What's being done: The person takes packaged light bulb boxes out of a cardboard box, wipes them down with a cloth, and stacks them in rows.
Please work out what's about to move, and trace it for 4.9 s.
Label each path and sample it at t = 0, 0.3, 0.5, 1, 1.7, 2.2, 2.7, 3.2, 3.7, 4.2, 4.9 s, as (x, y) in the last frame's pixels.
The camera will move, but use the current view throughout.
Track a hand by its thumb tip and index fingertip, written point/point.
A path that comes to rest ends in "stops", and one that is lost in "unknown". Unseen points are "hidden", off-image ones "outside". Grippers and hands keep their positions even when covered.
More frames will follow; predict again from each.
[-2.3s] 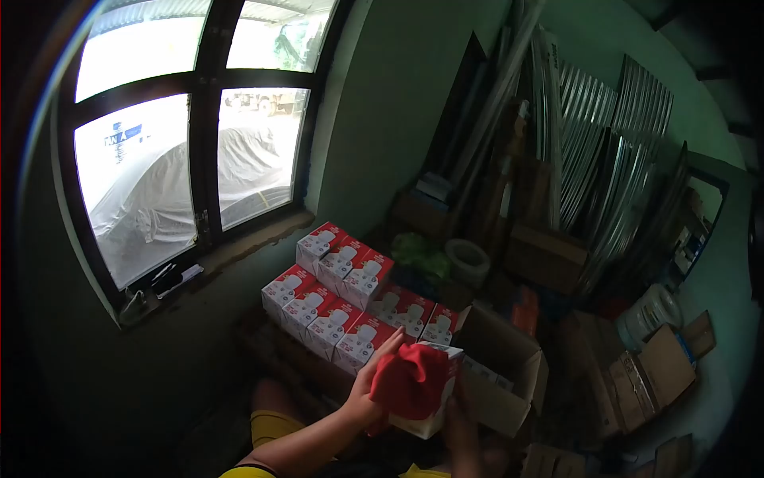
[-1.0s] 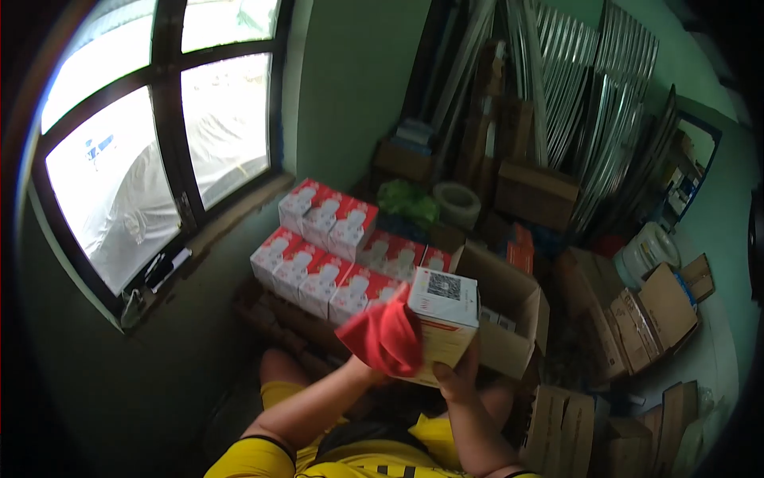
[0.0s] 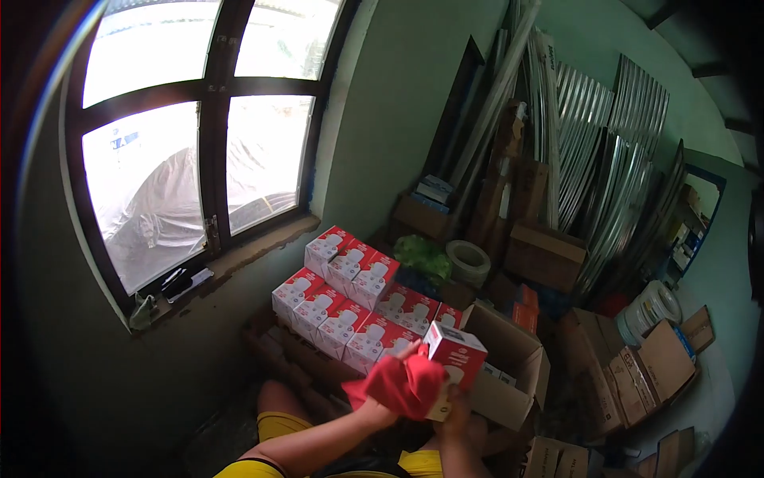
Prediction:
red cloth: (403, 385) (402, 392) (413, 397) (416, 413) (389, 420) (361, 374) (294, 393) (185, 395) (241, 370) (386, 381) (328, 384)
red and white light bulb box: (451, 368) (451, 377) (466, 368) (431, 423) (428, 424) (423, 391) (420, 303) (399, 291) stops
left hand: (426, 378)/(420, 346) (427, 385)/(424, 346) (431, 368)/(427, 343) (402, 425)/(445, 383) (383, 427)/(421, 387) (355, 371)/(401, 366) (286, 418)/(295, 406) (172, 381)/(175, 365) (228, 352)/(219, 333) (353, 395)/(344, 357) (344, 393)/(345, 374)
right hand: (448, 391)/(452, 363) (446, 397)/(451, 373) (465, 392)/(457, 369) (436, 412)/(425, 376) (444, 419)/(423, 394) (398, 416)/(421, 381) (428, 305)/(429, 298) (411, 286)/(424, 288) (393, 303)/(402, 290) (405, 403)/(410, 374) (470, 330)/(479, 322)

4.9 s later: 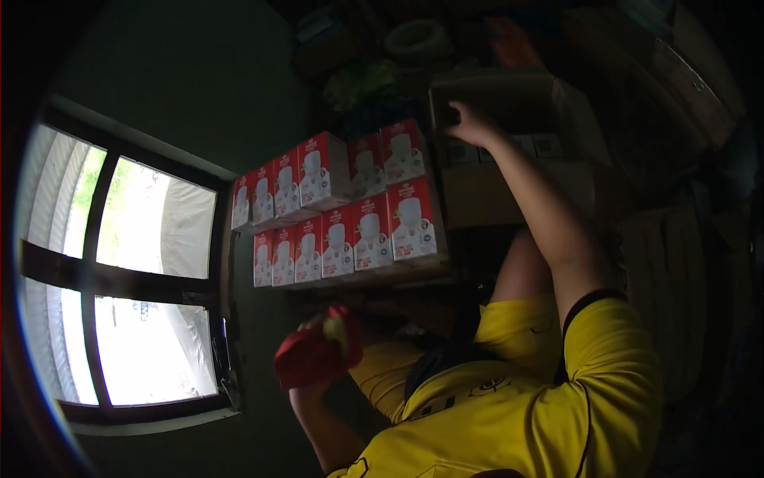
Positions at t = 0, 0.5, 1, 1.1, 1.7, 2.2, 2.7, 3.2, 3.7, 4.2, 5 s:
red cloth: (318, 351) (323, 343) (335, 338) (334, 340) (296, 339) (356, 309) (374, 362) (362, 377) (352, 360) (324, 340) (328, 331)
red and white light bulb box: (462, 153) (462, 153) (457, 149) (456, 146) (440, 105) (350, 381) (319, 373) (293, 412) (286, 410) (289, 414) (306, 393)
left hand: (338, 347)/(329, 322) (317, 358)/(311, 336) (330, 361)/(318, 334) (327, 360)/(316, 334) (297, 348)/(274, 330) (401, 354)/(366, 284) (402, 384)/(355, 348) (388, 398)/(343, 360) (361, 366)/(316, 332) (339, 356)/(303, 327) (378, 383)/(341, 359)
right hand: (440, 129)/(445, 108) (464, 154)/(465, 137) (460, 140)/(462, 137) (457, 137)/(459, 135) (473, 113)/(474, 72) (427, 280)/(411, 225) (408, 290)/(418, 231) (384, 363)/(423, 260) (367, 355)/(398, 265) (374, 369)/(382, 283) (386, 347)/(412, 240)

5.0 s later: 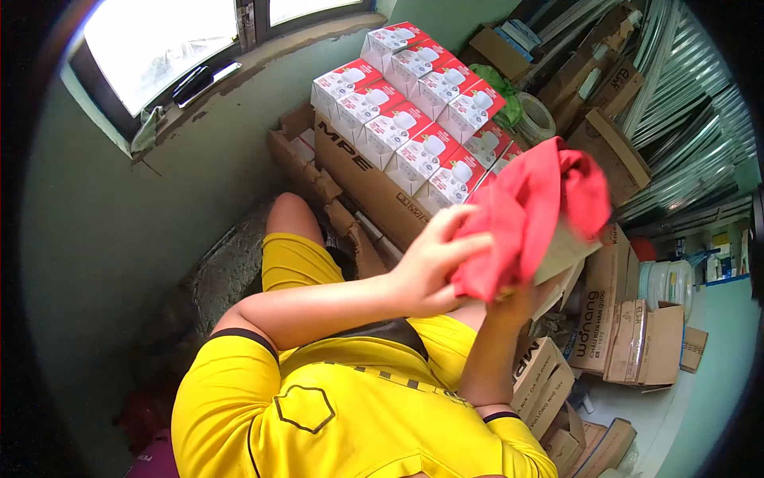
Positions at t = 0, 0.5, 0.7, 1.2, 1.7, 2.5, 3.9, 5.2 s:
red cloth: (531, 217) (475, 267) (507, 283) (522, 292) (506, 249) (419, 264) (415, 246) (438, 196)
red and white light bulb box: (559, 245) (557, 233) (551, 228) (560, 239) (555, 252) (447, 301) (484, 239) (468, 248)
left hand: (476, 282)/(496, 239) (477, 318)/(481, 293) (499, 307)/(509, 281) (502, 307)/(557, 261) (498, 305)/(522, 253) (476, 258)/(468, 259) (428, 180)/(465, 193) (471, 203)/(492, 163)
right hand: (540, 265)/(549, 226) (563, 272)/(574, 237) (550, 270)/(559, 239) (531, 279)/(541, 241) (530, 280)/(556, 251) (452, 315)/(454, 262) (452, 260)/(510, 231) (450, 291)/(476, 222)

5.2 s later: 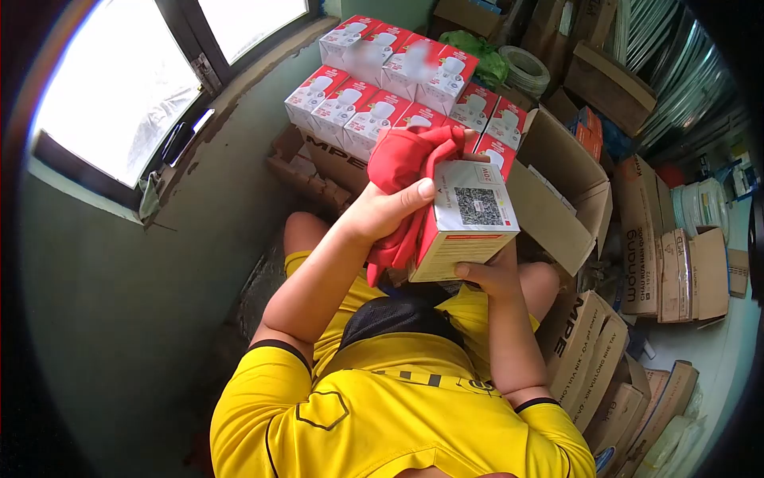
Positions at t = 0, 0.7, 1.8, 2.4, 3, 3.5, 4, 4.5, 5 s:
red cloth: (403, 179) (397, 188) (421, 236) (227, 260) (244, 250) (231, 246) (228, 248) (252, 209) (381, 188)
red and white light bulb box: (463, 221) (460, 206) (529, 146) (482, 94) stops
left hand: (432, 178)/(457, 126) (420, 177)/(423, 143) (370, 202)/(407, 210) (115, 260)/(146, 232) (123, 231)/(147, 206) (114, 224)/(141, 219) (110, 229)/(140, 222) (143, 166)/(178, 147) (255, 129)/(282, 106)
right hand: (455, 271)/(470, 191) (469, 244)/(486, 189) (552, 164)/(544, 150) (484, 94)/(506, 97) (488, 97)/(505, 100) (519, 100)/(532, 101) (508, 121)/(526, 109) (488, 116)/(496, 103) (442, 212)/(451, 192)

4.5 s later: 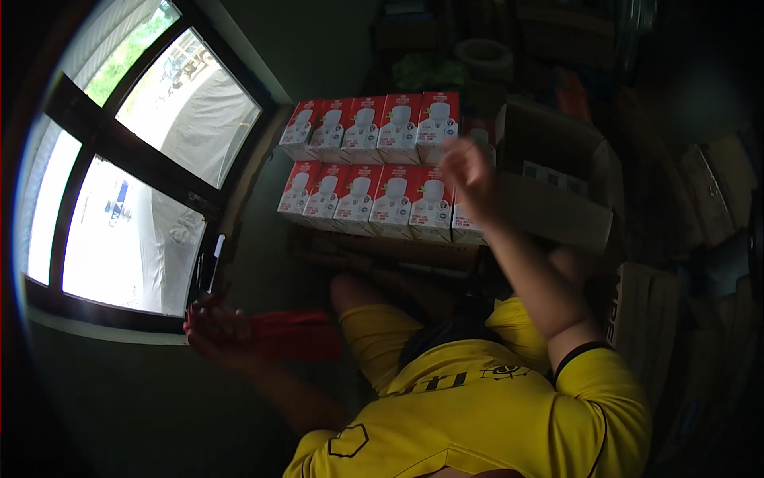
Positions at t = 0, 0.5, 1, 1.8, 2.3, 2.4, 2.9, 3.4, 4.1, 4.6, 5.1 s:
red cloth: (277, 333) (364, 287) (388, 296) (249, 316) (237, 304) (235, 304) (233, 294) (230, 293) (435, 248) (438, 254) (399, 234)
red and white light bulb box: hidden hidden hidden (533, 172) (533, 172) (533, 172) (528, 172) (525, 151) (471, 231) (487, 224) (459, 271)
left hand: (187, 331)/(205, 311) (252, 279)/(262, 256) (396, 327)/(364, 253) (220, 326)/(206, 313) (201, 326)/(191, 300) (185, 316)/(185, 295) (206, 284)/(181, 281) (210, 285)/(182, 277) (471, 276)/(427, 198) (476, 287)/(475, 254) (395, 235)/(390, 208)
right hand: (436, 170)/(442, 148) (429, 278)/(429, 259) (391, 284)/(382, 262) (442, 151)/(441, 127) (510, 120)/(517, 115) (507, 148)/(513, 141) (514, 162)/(521, 154) (527, 148)/(534, 133) (485, 250)/(520, 159) (492, 276)/(530, 183) (472, 301)/(497, 229)

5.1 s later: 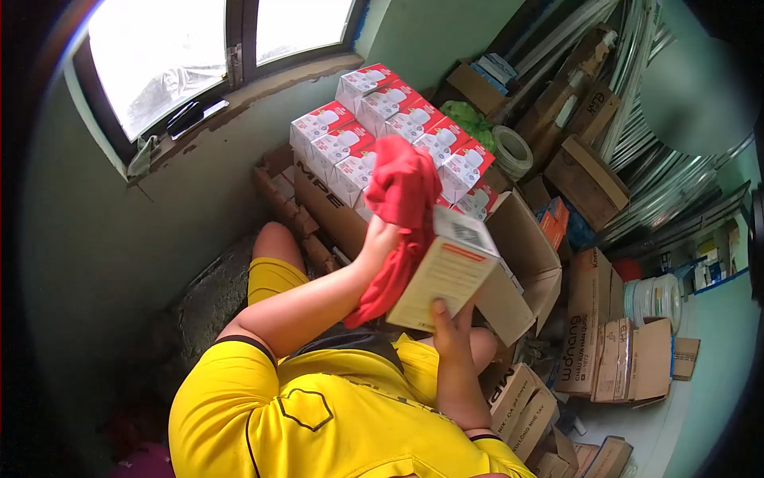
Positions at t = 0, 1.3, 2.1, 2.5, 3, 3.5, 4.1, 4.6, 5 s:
red cloth: (399, 215) (409, 206) (417, 255) (389, 199) (398, 203) (435, 246) (463, 237) (439, 243) (417, 182)
red and white light bulb box: (444, 270) (435, 264) (479, 268) (442, 274) (441, 274) (485, 281) (503, 286) (506, 270) (414, 285)
left hand: (400, 212)/(404, 192) (439, 191)/(446, 168) (439, 263)/(443, 225) (415, 224)/(430, 214) (402, 227)/(428, 224) (425, 290)/(448, 247) (447, 314)/(455, 244) (432, 288)/(439, 239) (396, 216)/(411, 175)
right hand: (434, 301)/(474, 263) (417, 295)/(471, 250) (468, 297)/(503, 258) (428, 313)/(479, 261) (414, 320)/(476, 278) (472, 308)/(529, 292) (491, 310)/(535, 288) (482, 294)/(534, 275) (412, 314)/(444, 258)

